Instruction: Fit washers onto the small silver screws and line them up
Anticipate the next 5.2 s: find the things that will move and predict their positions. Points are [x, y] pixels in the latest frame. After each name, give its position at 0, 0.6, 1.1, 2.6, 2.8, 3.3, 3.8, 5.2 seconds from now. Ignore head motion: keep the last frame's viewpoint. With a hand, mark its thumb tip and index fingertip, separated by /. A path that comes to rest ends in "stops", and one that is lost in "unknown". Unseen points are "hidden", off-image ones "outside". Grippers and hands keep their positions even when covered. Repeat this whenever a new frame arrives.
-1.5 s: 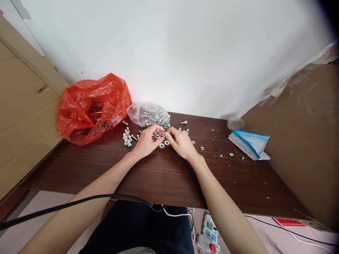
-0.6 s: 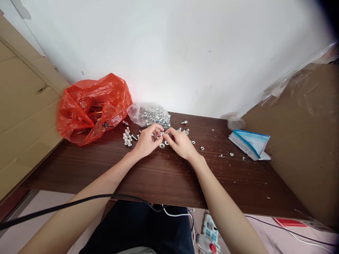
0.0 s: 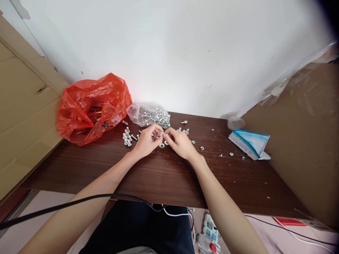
left hand: [163, 137]/[163, 133] [163, 137]/[163, 134] [163, 136]/[163, 133] [162, 138]/[163, 137] [162, 137]/[163, 137] [163, 136]/[160, 136] [162, 138]/[159, 138] [162, 138]/[160, 139]

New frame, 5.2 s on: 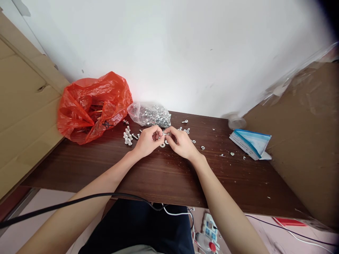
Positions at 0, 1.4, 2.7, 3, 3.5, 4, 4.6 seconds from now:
left hand: [163, 137]/[160, 139] [162, 134]/[164, 132] [162, 134]/[165, 133] stops
right hand: [167, 136]/[163, 136] [165, 135]/[163, 132] [165, 134]/[165, 135] [165, 133]/[166, 135] [165, 133]/[166, 137] [166, 133]/[166, 138] [165, 133]/[168, 141]

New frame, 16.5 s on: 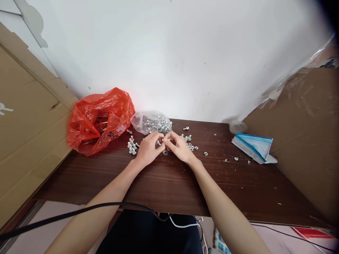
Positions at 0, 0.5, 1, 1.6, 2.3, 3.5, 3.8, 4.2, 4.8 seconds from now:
right hand: [163, 138]/[166, 142] [163, 139]/[165, 144] [164, 138]/[166, 142] [164, 138]/[167, 143] [164, 138]/[167, 141] [167, 134]/[170, 146] [166, 137]/[169, 145] [167, 136]/[169, 144] [168, 135]/[171, 146]

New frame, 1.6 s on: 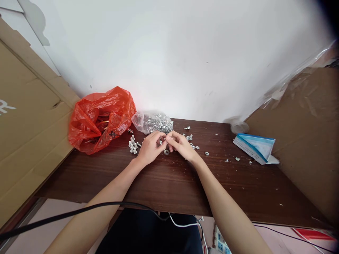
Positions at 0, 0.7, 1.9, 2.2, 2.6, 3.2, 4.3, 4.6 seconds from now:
right hand: [166, 137]/[168, 142] [165, 137]/[168, 140] [168, 134]/[171, 145] [167, 136]/[170, 145] [168, 135]/[170, 143] [169, 134]/[172, 146] [167, 138]/[170, 145] [168, 135]/[174, 150]

